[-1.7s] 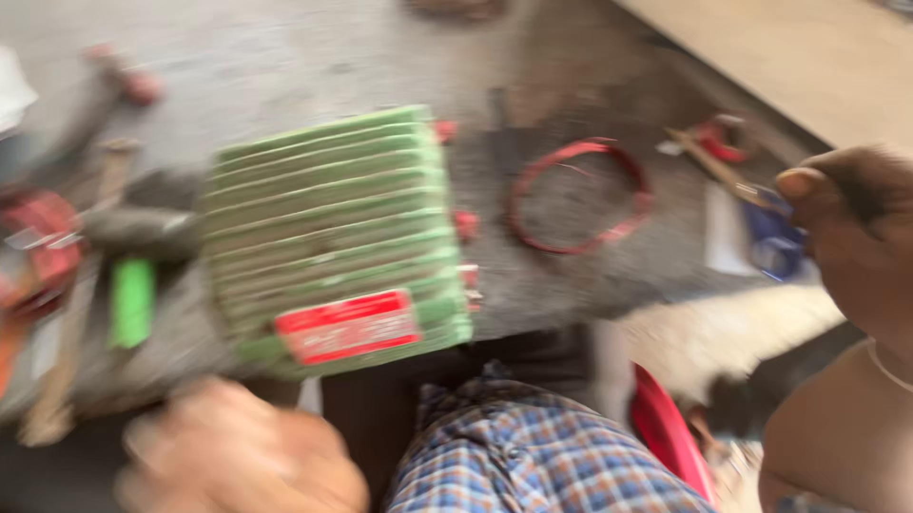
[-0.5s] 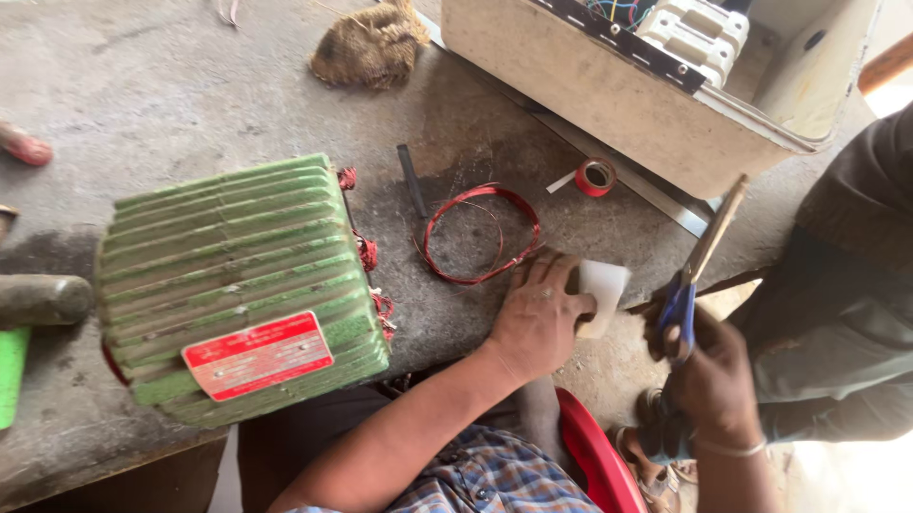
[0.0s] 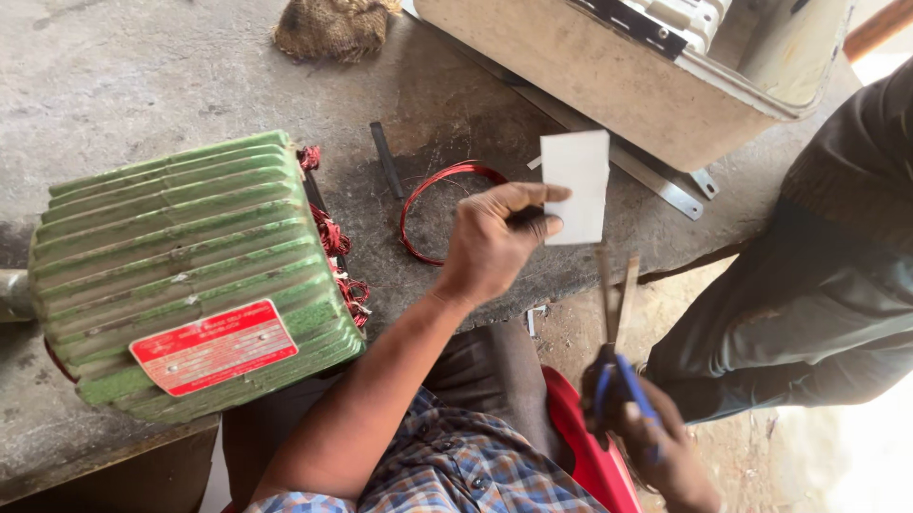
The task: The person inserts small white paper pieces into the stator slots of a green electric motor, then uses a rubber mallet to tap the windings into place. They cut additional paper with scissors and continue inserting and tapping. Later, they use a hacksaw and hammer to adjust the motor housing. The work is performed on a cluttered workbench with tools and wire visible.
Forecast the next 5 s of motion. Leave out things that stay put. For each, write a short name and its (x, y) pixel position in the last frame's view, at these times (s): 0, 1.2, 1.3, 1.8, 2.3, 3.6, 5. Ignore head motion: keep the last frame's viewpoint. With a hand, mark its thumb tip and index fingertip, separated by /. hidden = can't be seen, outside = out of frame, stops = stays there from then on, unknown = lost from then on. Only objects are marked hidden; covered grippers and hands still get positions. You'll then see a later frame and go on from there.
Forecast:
blue-handled scissors: (613, 351) (585, 318) (586, 318) (586, 313) (591, 300) (595, 218) (595, 218)
white insulation paper sheet: (575, 187) (608, 212) (609, 212) (604, 225) (610, 230) (579, 218) (579, 218)
small white paper strip: hidden hidden hidden hidden hidden (529, 322) (508, 342)
left hand: (559, 221)/(566, 199) (583, 242)/(592, 190) (585, 240)/(593, 188) (584, 239)/(589, 190) (587, 238)/(593, 188) (524, 337)/(524, 305) (502, 347)/(502, 335)
right hand: (643, 401)/(595, 379) (590, 366)/(559, 352) (589, 364)/(561, 355) (595, 361)/(562, 350) (600, 346)/(569, 340) (542, 317)/(534, 295) (518, 349)/(515, 318)

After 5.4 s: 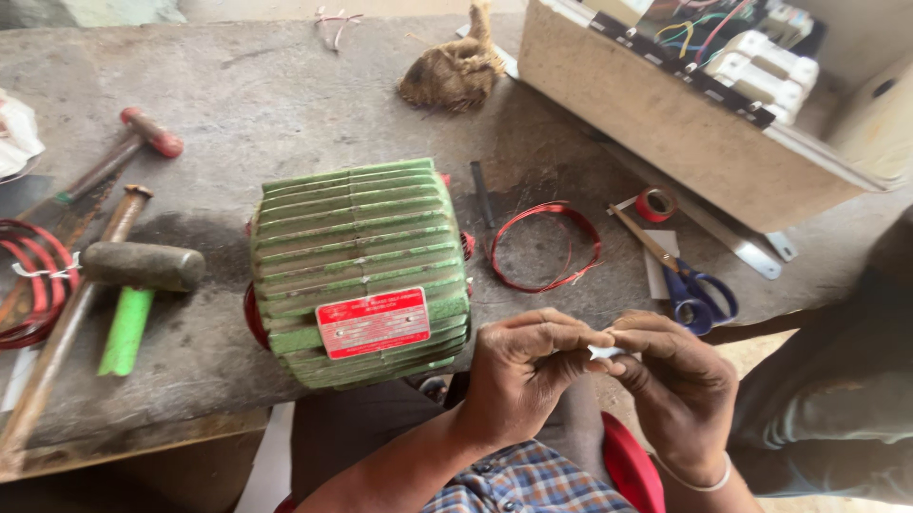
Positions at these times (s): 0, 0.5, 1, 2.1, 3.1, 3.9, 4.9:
small white paper strip: (603, 352) (588, 350) (577, 341) (540, 391) hidden hidden hidden
left hand: (602, 358)/(609, 340) (596, 348)/(596, 339) (599, 345)/(602, 337) (531, 397)/(534, 393) (206, 282)/(236, 278) (251, 276)/(275, 270) (277, 280)/(292, 267)
right hand: (606, 364)/(612, 337) (592, 356)/(608, 334) (592, 356)/(607, 337) (543, 407)/(541, 385) (419, 299)/(423, 270) (422, 289)/(410, 256) (420, 283)/(406, 254)

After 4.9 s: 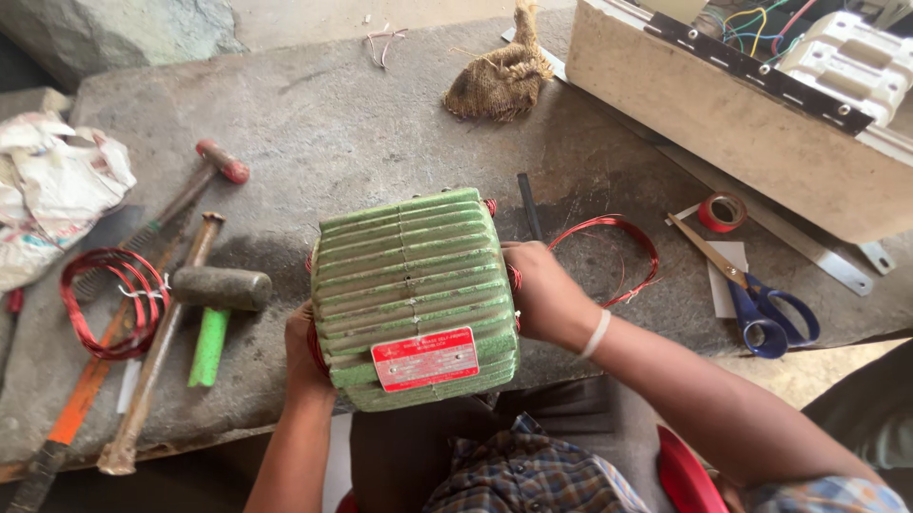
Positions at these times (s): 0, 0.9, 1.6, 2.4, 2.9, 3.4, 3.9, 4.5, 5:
green-handled mallet: (220, 301) (220, 301) (220, 301) (220, 301) (182, 295) (661, 328) (606, 295) (526, 311) (540, 324)
left hand: (339, 301)/(351, 287) (348, 300)/(360, 286) (354, 336)/(353, 334) (342, 319)/(354, 317) (212, 332)/(141, 300) (309, 506)/(282, 410) (300, 277)/(328, 253) (319, 290)/(327, 262) (321, 316)/(312, 284)
right hand: (472, 307)/(457, 279) (474, 312)/(462, 279) (524, 282)/(509, 259) (503, 294)/(489, 276) (606, 337)/(607, 329) (658, 349)/(600, 342) (588, 321)/(557, 323) (544, 329)/(517, 360) (546, 359)/(540, 341)

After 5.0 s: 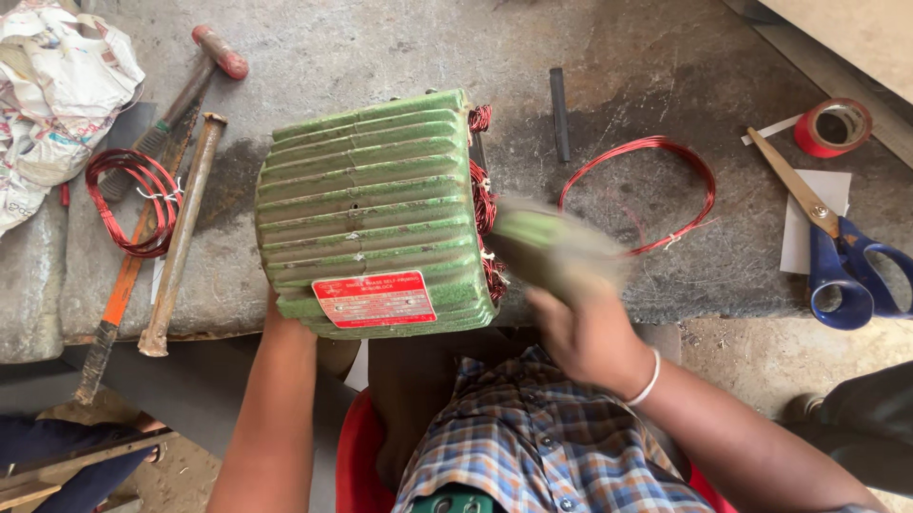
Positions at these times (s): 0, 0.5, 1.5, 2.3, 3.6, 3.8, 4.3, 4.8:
green-handled mallet: (553, 254) (511, 226) (565, 212) (579, 210) (303, 275) (319, 237) (348, 252) (309, 254)
left hand: (326, 225)/(323, 189) (329, 280)/(304, 223) (320, 258)/(314, 219) (368, 237)/(378, 224) (322, 295)/(341, 277) (324, 267)/(344, 249) (354, 274)/(379, 280) (319, 278)/(337, 250)
right hand: (552, 295)/(551, 272) (518, 266)/(536, 257) (546, 262)/(546, 251) (576, 254)/(560, 238) (598, 170)/(607, 143) (592, 171)/(602, 147) (585, 169)/(598, 150) (585, 173)/(599, 156)

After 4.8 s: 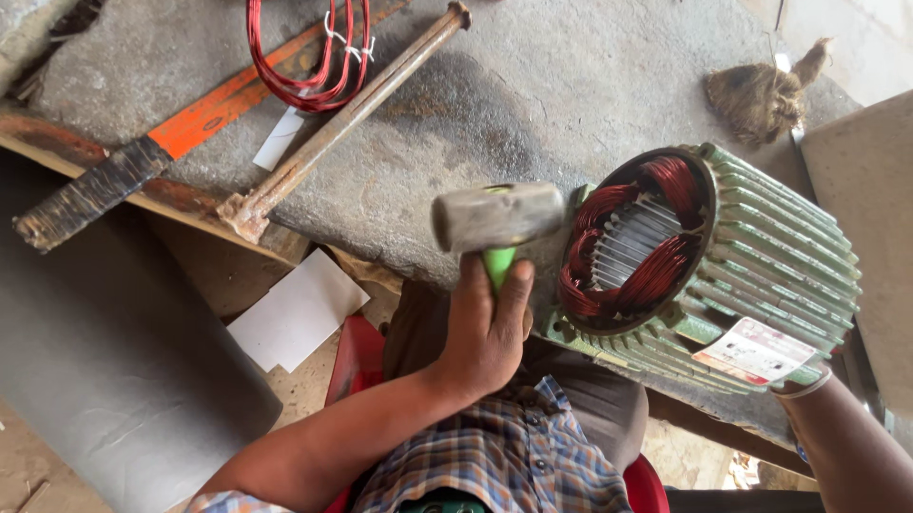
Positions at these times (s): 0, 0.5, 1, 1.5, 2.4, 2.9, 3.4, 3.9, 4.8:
green-handled mallet: (498, 229) (583, 216) (603, 224) (590, 206) (551, 199) (528, 224) (445, 155) stops
red copper wire coil: (755, 334) (755, 334) (755, 334) (755, 334) (755, 334) (755, 334) (755, 334) (755, 334) (814, 389)
left hand: (531, 268)/(532, 244) (569, 252)/(556, 208) (576, 265)/(559, 229) (571, 263)/(558, 237) (543, 261)/(543, 240) (530, 262)/(522, 243) (577, 346)/(575, 326) (716, 478)/(762, 442) (847, 428)/(833, 407)
right hand: (699, 285)/(696, 274) (708, 288)/(705, 280) (711, 294)/(707, 289) (708, 291)/(704, 289) (696, 274)/(691, 277) (687, 268)/(682, 273) (867, 447)/(797, 427) outside/(746, 482) (743, 410)/(749, 393)

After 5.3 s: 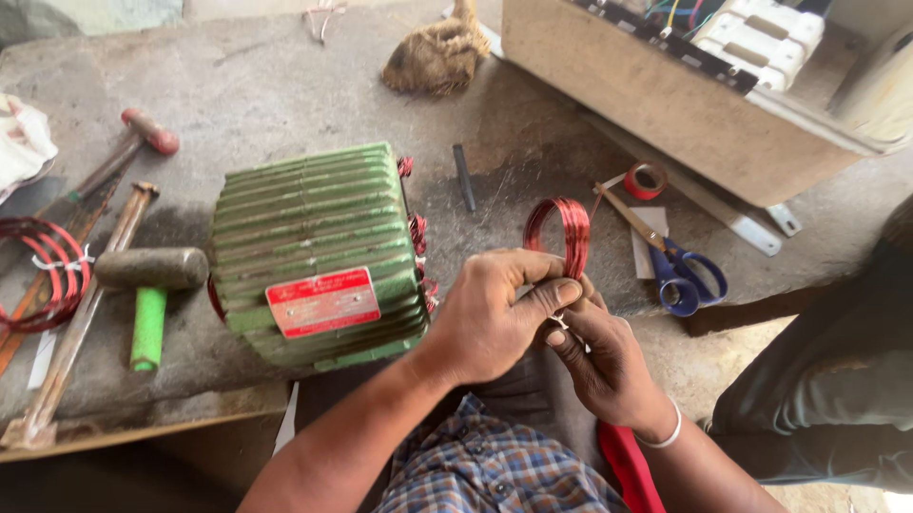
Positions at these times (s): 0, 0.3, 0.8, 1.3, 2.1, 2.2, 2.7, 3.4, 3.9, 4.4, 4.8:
red copper wire coil: (559, 254) (585, 247) (565, 219) (550, 225) (575, 201) (573, 209) (644, 280) (565, 285) (549, 289) (589, 323) (549, 373)
left hand: (572, 290)/(576, 286) (587, 291)/(583, 276) (546, 257)/(572, 263) (507, 230)/(538, 264) (542, 195)/(577, 202) (523, 220)/(560, 224) (624, 351)/(642, 337) (530, 270)/(582, 233) (443, 223)/(528, 204) (609, 383)/(650, 361) (578, 450)/(639, 399)
right hand: (549, 334)/(544, 317) (571, 315)/(557, 296) (531, 313)/(535, 308) (532, 324)/(528, 310) (499, 395)/(505, 371) (506, 419)/(519, 375) (582, 335)/(680, 208) (583, 381)/(597, 324) (585, 362)/(590, 353) (773, 367)/(649, 249) (738, 360)/(642, 304)

